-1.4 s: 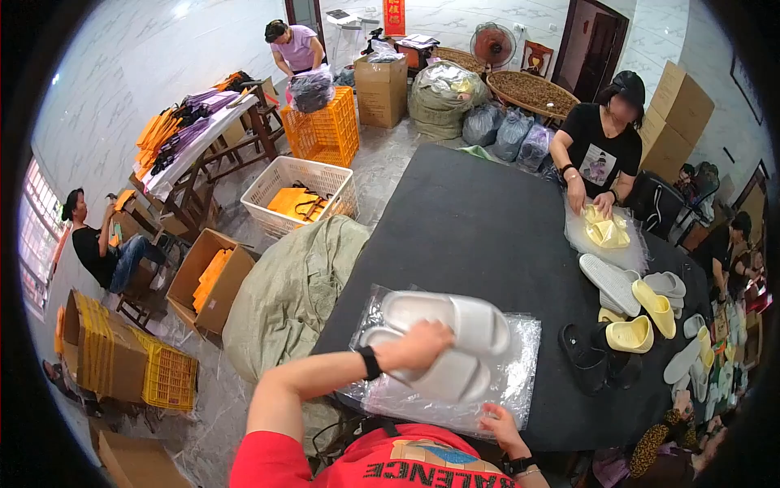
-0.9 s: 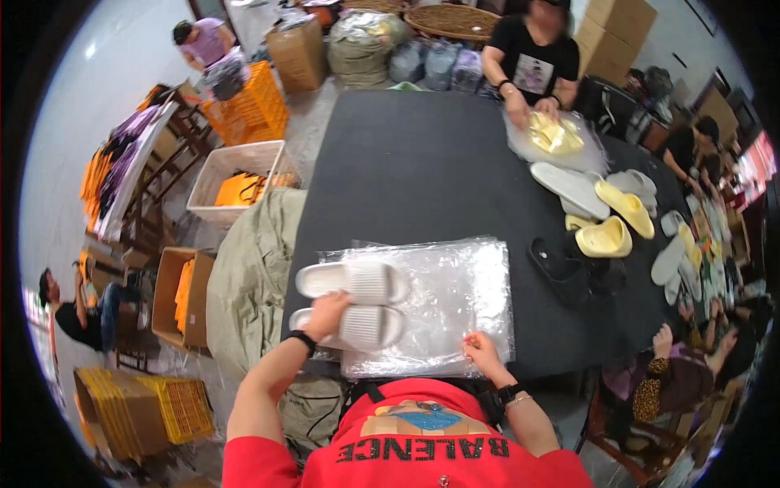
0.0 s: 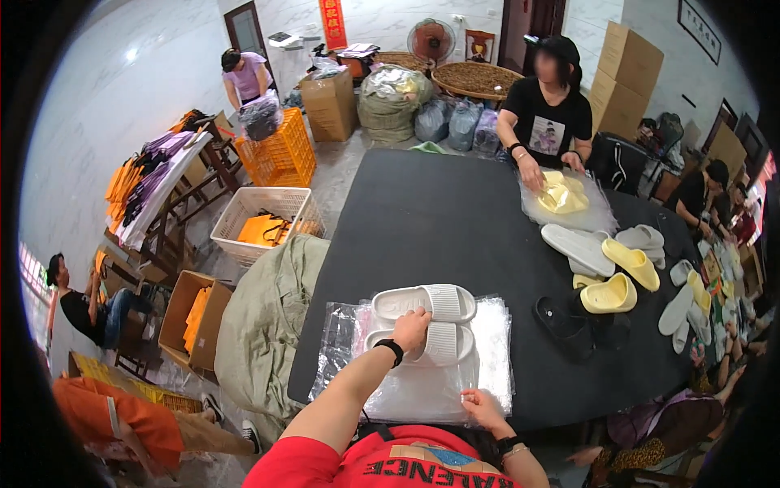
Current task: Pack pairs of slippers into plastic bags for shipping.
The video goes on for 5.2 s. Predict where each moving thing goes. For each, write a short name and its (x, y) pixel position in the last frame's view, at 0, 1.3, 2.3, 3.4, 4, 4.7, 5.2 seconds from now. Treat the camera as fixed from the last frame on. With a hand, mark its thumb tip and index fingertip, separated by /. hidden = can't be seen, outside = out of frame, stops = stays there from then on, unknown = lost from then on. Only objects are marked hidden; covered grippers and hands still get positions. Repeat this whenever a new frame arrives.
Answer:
pair of white slippers: (420, 325) (336, 303) (650, 340) (637, 349) stops
stack of clear plastic bags: (420, 370) (442, 361) (449, 357) (438, 358) (438, 359) (452, 352) (453, 358)
left hand: (423, 328)/(426, 321) (316, 312)/(322, 298) (423, 400)/(429, 387) (383, 373)/(358, 354) (383, 366)/(359, 359) (389, 362)/(369, 349) (389, 367)/(366, 346)
right hand: (463, 403)/(461, 394) (494, 396)/(502, 384) (633, 368)/(646, 359) (498, 366)/(519, 349) (495, 369)/(510, 357) (508, 366)/(511, 351) (501, 377)/(530, 353)

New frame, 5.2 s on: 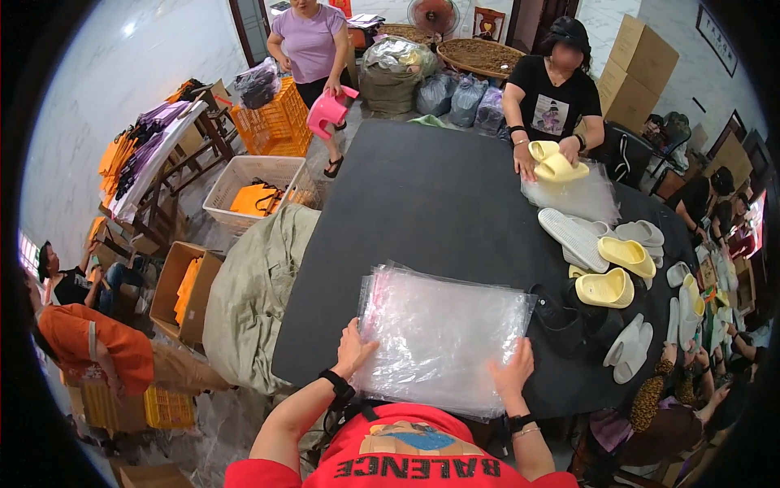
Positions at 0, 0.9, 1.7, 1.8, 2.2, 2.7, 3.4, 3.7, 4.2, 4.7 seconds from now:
left hand: (376, 343)/(354, 319) (352, 337)/(349, 332) (401, 303)/(401, 298) (417, 321)/(423, 310) (444, 352)/(465, 335) (413, 348)/(422, 310) (434, 320)/(433, 283) (433, 320)/(434, 283) (405, 388)/(418, 358) (390, 388)/(399, 366)
right hand: (490, 362)/(522, 339) (482, 372)/(505, 348) (488, 356)/(517, 337) (483, 359)/(514, 340) (481, 363)/(511, 341) (467, 363)/(470, 335) (488, 352)/(508, 332) (462, 379)/(476, 350) (447, 400)/(457, 371) (499, 391)/(518, 375)

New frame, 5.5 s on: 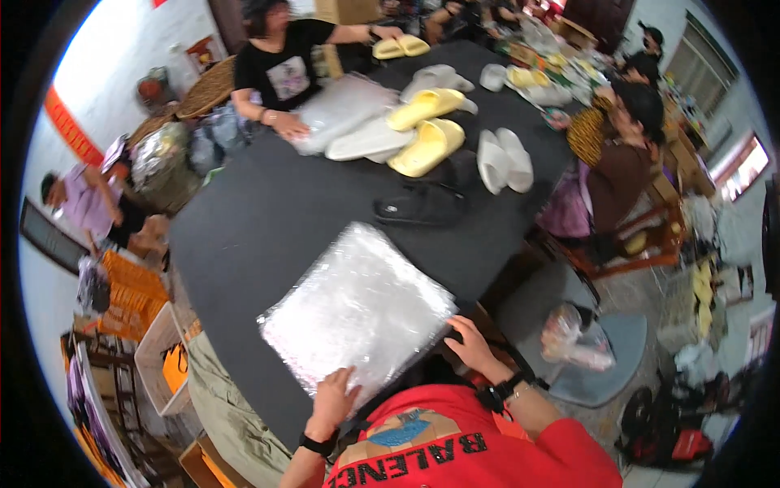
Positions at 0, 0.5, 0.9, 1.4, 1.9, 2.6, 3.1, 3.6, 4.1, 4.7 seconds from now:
left hand: (360, 387)/(353, 369) (401, 360)/(394, 340) (421, 341)/(418, 321) (393, 359)/(388, 345) (300, 363)/(271, 358) (324, 372)/(300, 378) (339, 358)/(316, 369) (330, 362)/(312, 372) (326, 378)/(308, 386) (337, 363)/(319, 373)
right hand: (448, 341)/(450, 321) (489, 335)/(486, 321) (495, 344)/(495, 331) (476, 340)/(475, 326) (462, 338)/(462, 323) (426, 287)/(431, 269) (432, 275)/(429, 262) (425, 283)/(424, 266) (413, 302)/(420, 281) (426, 283)/(419, 274)

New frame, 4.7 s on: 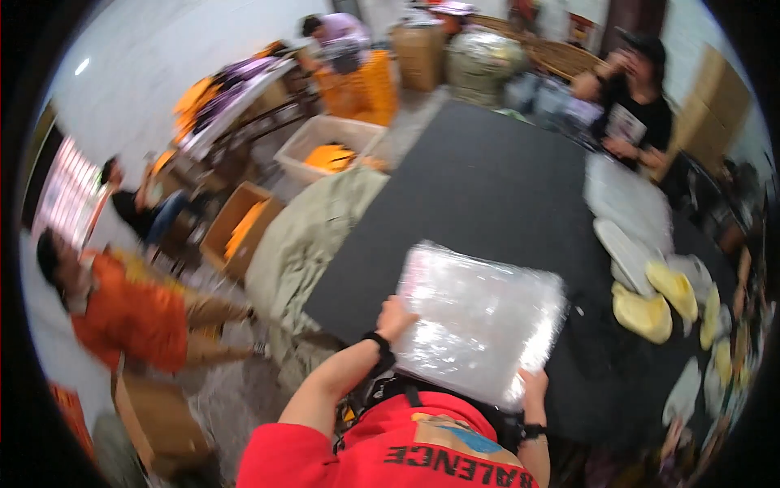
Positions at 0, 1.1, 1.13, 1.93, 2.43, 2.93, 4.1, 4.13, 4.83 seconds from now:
empty green woven sack: (292, 354) (292, 354) (292, 354) (292, 354) (290, 364) (241, 380) (293, 372) (295, 374) (267, 331)
left hand: (414, 318)/(395, 304) (315, 311)/(316, 306) (311, 316)/(312, 312) (333, 397)/(326, 414) (330, 368)/(332, 371) (310, 374)/(324, 380) (293, 404)/(292, 403) (297, 407)/(297, 407) (346, 290)/(330, 272)
right hand: (519, 370)/(525, 361) (477, 352)/(491, 333) (460, 349)/(469, 330) unknown

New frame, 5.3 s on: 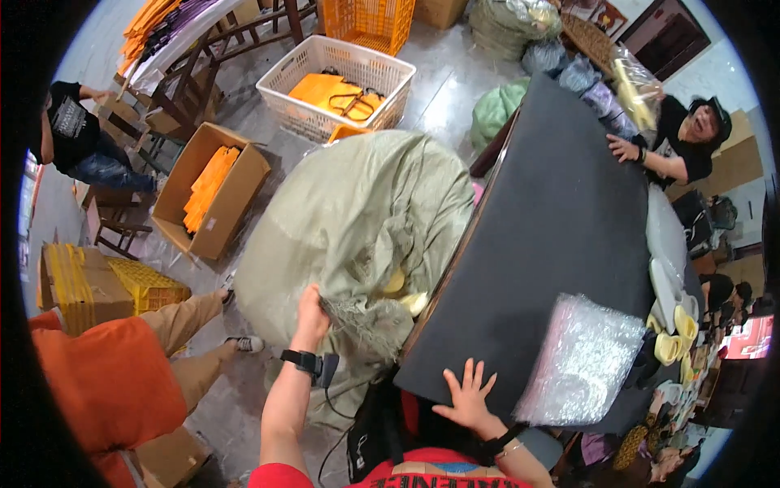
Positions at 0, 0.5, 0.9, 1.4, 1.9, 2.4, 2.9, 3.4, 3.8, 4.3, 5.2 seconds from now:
large full green woven sack: (360, 244) (339, 265) (346, 260) (357, 245) (364, 232) stops
bagged yellow slippers: (412, 301) (412, 301) (412, 301) (412, 301) (412, 301) (384, 297) (396, 315) (685, 253) (621, 270) (595, 254) (595, 254)
left hand: (319, 286)/(328, 283) (183, 337)/(182, 332) (283, 297)/(283, 282) (328, 222)/(323, 216) (390, 317)/(374, 287) (385, 308)/(383, 298) (311, 311)/(310, 286) (592, 261)/(605, 230) (561, 290)/(575, 288) (475, 280)/(469, 257) (319, 383)/(291, 383)
right hand: (433, 410)/(448, 374) (414, 396)/(420, 363) (424, 392)/(437, 357) (414, 401)/(432, 363) (414, 403)/(433, 368) (414, 403)/(432, 366) (413, 397)/(427, 358) (406, 394)/(424, 351) (376, 389)/(405, 347) (378, 387)/(397, 345) (439, 412)/(451, 365)

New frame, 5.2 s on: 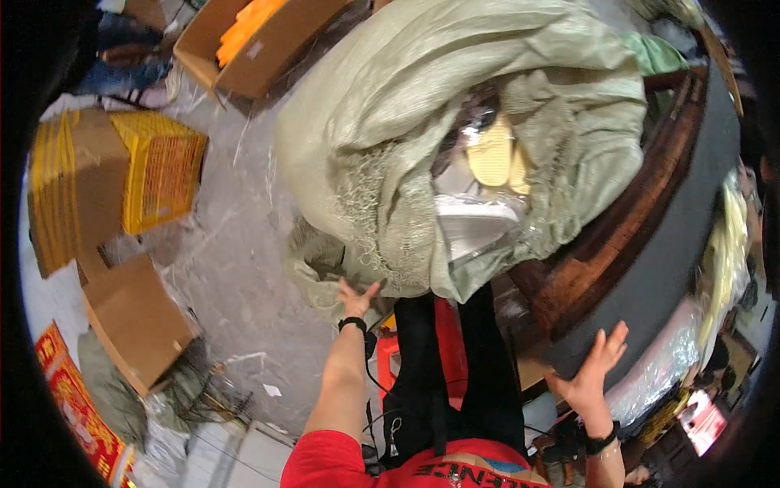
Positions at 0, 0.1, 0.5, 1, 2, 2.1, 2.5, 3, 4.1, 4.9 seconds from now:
empty green woven sack: (319, 266) (319, 266) (328, 294) (234, 477) outside outside outside outside outside outside
left hand: (379, 286)/(339, 278) (405, 288)/(366, 269) (334, 339)/(331, 337) outside outside outside outside outside outside outside
right hand: (551, 375)/(603, 329) (557, 377)/(611, 328) (571, 367)/(620, 317) (575, 296)/(600, 248) (197, 370)/(196, 370) (206, 408)/(204, 402) (291, 472)/(291, 470) outside outside outside

